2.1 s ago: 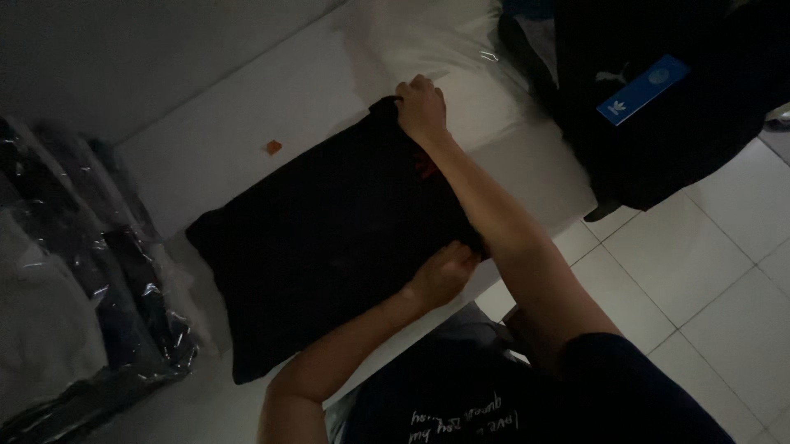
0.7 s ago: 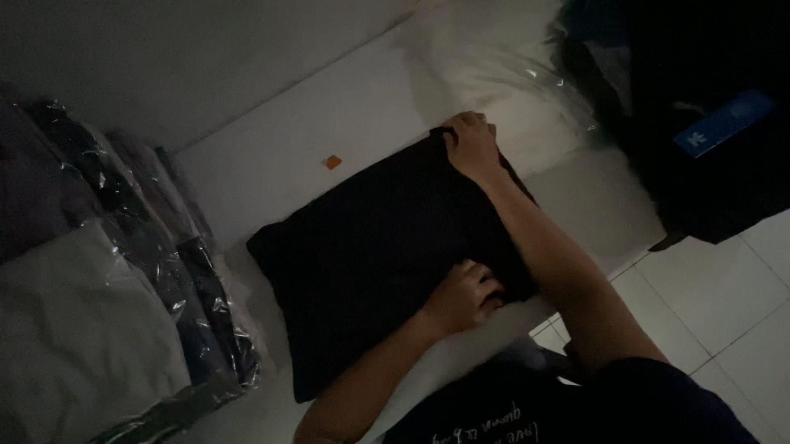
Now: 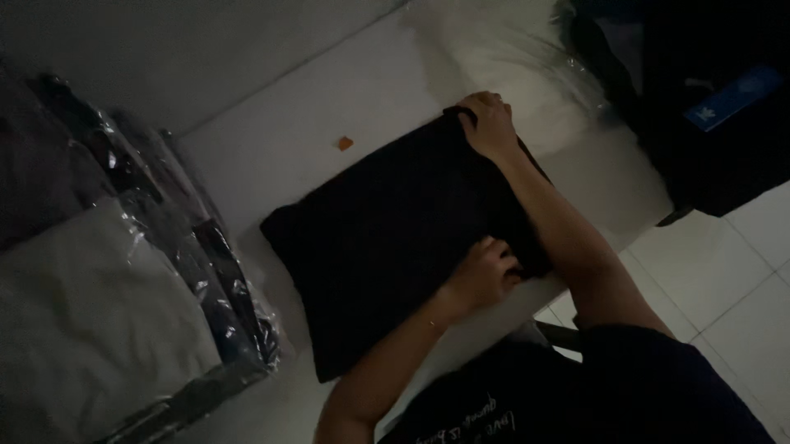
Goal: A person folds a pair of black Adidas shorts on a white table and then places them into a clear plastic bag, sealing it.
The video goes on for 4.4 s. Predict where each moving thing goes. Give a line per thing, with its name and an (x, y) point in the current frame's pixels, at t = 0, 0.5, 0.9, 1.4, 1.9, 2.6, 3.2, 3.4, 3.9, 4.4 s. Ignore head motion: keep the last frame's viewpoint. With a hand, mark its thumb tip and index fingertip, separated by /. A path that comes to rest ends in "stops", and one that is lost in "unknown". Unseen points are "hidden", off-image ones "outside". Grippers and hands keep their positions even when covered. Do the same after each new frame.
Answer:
black shorts with red logo and blue tag: (400, 239) (401, 238) (413, 233) (414, 232) (364, 289) (391, 263) (417, 229) (412, 229) (417, 241) (427, 246)
left hand: (517, 278)/(512, 264) (543, 272)/(543, 265) (587, 248)/(576, 243) (553, 267)/(550, 226) (362, 385)/(348, 373) (320, 332)/(294, 307) (358, 242)/(295, 231) (361, 280)/(324, 287) (373, 350)/(356, 374) (317, 243)/(302, 250)
right hand: (461, 113)/(458, 106) (455, 115)/(456, 109) (472, 119)/(472, 88) (462, 98)/(462, 75) (264, 226)/(270, 223) (373, 178)/(375, 166) (435, 133)/(441, 124) (445, 132)/(457, 122) (482, 196)/(491, 177) (453, 155)/(450, 148)

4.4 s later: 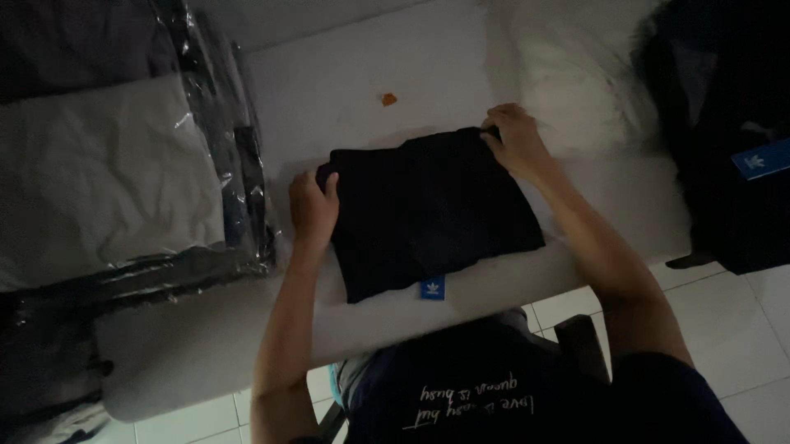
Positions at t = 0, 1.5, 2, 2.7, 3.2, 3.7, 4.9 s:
black shorts with red logo and blue tag: (432, 210) (424, 194) (421, 192) (427, 194) (433, 192) (430, 199) (442, 138)
left hand: (334, 176)/(320, 180) (352, 277)/(383, 250) (354, 277)/(380, 252) (472, 227)/(479, 199) (437, 290)/(457, 246) (347, 257)/(359, 236) (304, 167)/(303, 164)
right hand: (482, 131)/(482, 124) (479, 133)/(500, 115) (530, 231)/(515, 227) (496, 130)/(507, 114) (500, 189)/(502, 162) (534, 209)/(517, 192) (578, 61)/(571, 41)

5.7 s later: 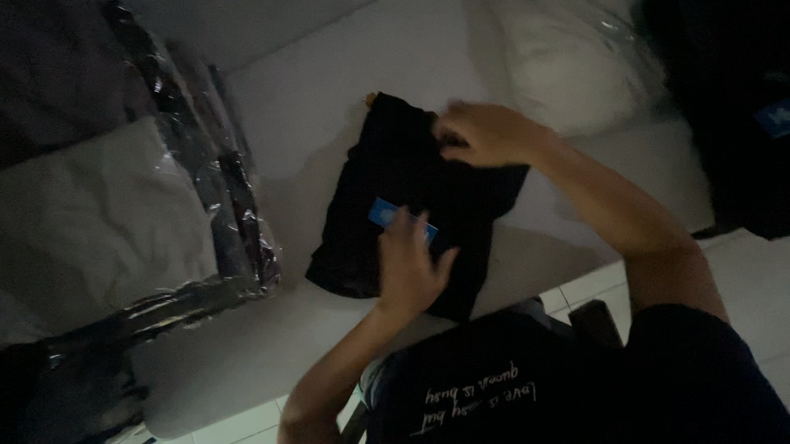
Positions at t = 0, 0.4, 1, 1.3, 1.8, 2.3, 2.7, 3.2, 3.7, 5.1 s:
black shorts with red logo and blue tag: (413, 203) (421, 198) (418, 201) (397, 196) (412, 194) (415, 194) (412, 191) (395, 186) (399, 191) (402, 193)
left hand: (454, 253)/(424, 214) (444, 253)/(448, 195) (345, 217)/(352, 213) (329, 217)/(331, 190) (429, 268)/(400, 228) (368, 249)/(351, 238) (390, 251)/(359, 224) (399, 270)/(372, 257) (388, 273)/(372, 273) (432, 276)/(428, 268)
right hand: (445, 156)/(444, 138) (524, 220)/(516, 200) (457, 242)/(446, 239) (412, 238)/(396, 217) (491, 206)/(479, 135) (465, 116)/(467, 109) (500, 138)/(493, 128) (453, 128)/(454, 122) (450, 119)/(458, 101) (537, 156)/(518, 136)

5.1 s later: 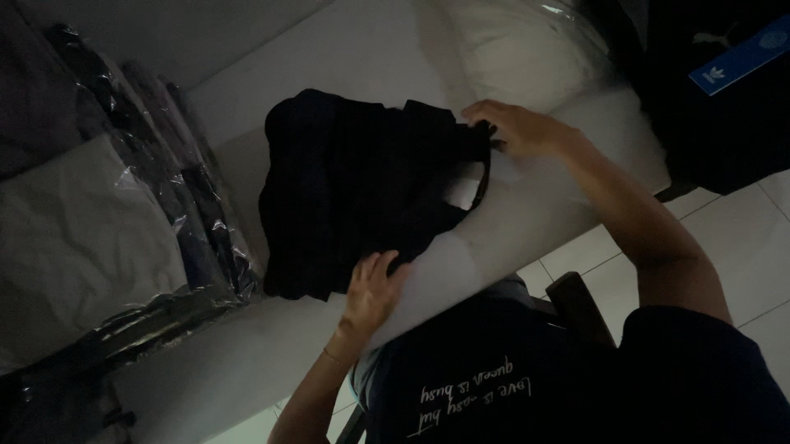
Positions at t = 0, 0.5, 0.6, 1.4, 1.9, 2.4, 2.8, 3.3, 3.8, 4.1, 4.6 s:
black shorts with red logo and blue tag: (368, 191) (352, 187) (348, 188) (364, 201) (343, 195) (342, 202) (349, 202) (360, 194) (363, 198) (365, 195) (373, 202)
left hand: (408, 270)/(402, 263) (357, 264)/(354, 253) (325, 249)/(338, 262) (434, 308)/(424, 291) (342, 287)/(337, 260) (309, 281)/(264, 277) (283, 284)/(269, 284) (394, 292)/(381, 264) (410, 290)/(410, 288) (404, 294)/(403, 294) (309, 220)/(284, 194)
right hand: (493, 141)/(473, 124) (448, 104)/(440, 103) (416, 98)/(414, 97) (466, 103)/(454, 101) (379, 124)/(383, 106) (303, 109)/(298, 85) (279, 157)/(290, 146) (410, 109)/(394, 118) (438, 181)/(410, 139) (426, 120)/(416, 115) (362, 190)/(355, 167)

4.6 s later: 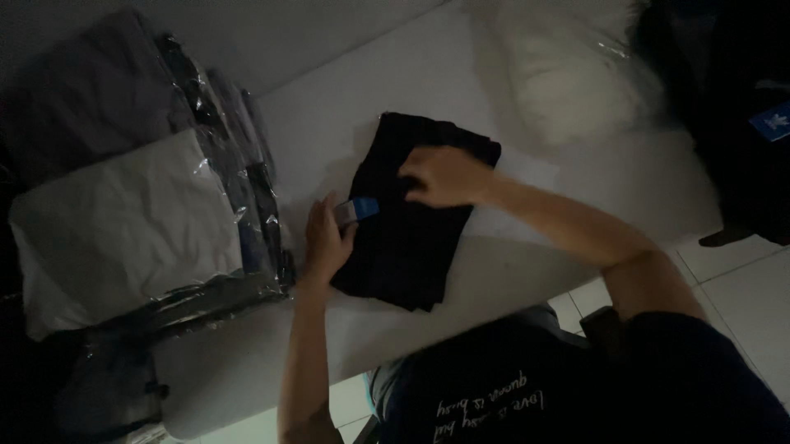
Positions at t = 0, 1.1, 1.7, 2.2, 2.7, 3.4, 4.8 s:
left hand: (353, 222)/(334, 195) (401, 221)/(368, 188) (394, 200)/(382, 210) (398, 222)/(379, 191) (418, 301)/(436, 267) (608, 90)/(604, 64) (569, 103)/(569, 97)
right hand: (406, 198)/(402, 176) (398, 202)/(393, 192) (381, 157)/(373, 130) (395, 127)/(408, 103) (457, 141)/(470, 135) (639, 42)/(644, 27) (605, 118)/(614, 96)

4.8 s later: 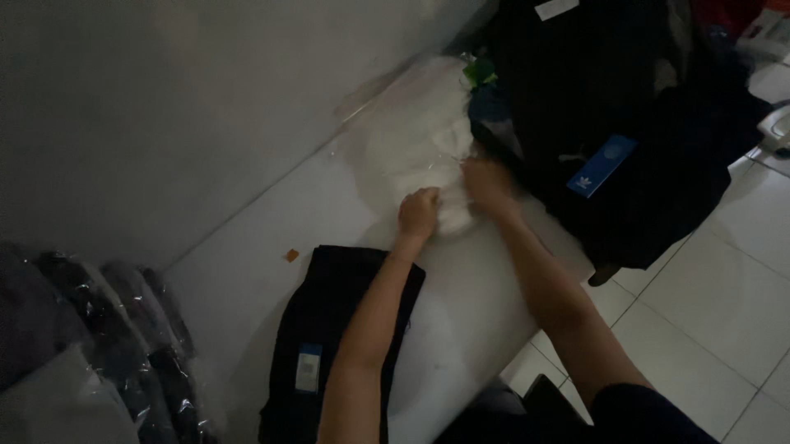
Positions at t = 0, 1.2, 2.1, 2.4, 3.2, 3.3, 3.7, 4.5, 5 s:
clear plastic bag: (420, 148) (378, 166) (357, 235) (314, 319) (278, 311) (267, 306) (264, 342) (259, 340) (260, 430)
left hand: (440, 201)/(439, 196) (382, 211)/(386, 217) (267, 262)/(308, 241) (251, 331)/(260, 323) (207, 319)/(234, 301) (214, 309)/(229, 299) (135, 286)/(134, 296) (315, 321)/(306, 333) (362, 406)/(402, 404)
right hand: (474, 204)/(472, 186) (441, 177)/(438, 187) (361, 288)/(346, 262) (341, 255)/(343, 226) (322, 234)/(323, 190) (323, 235)/(321, 226) (345, 268)/(347, 262) (326, 309)/(326, 299) (319, 355)/(327, 363)

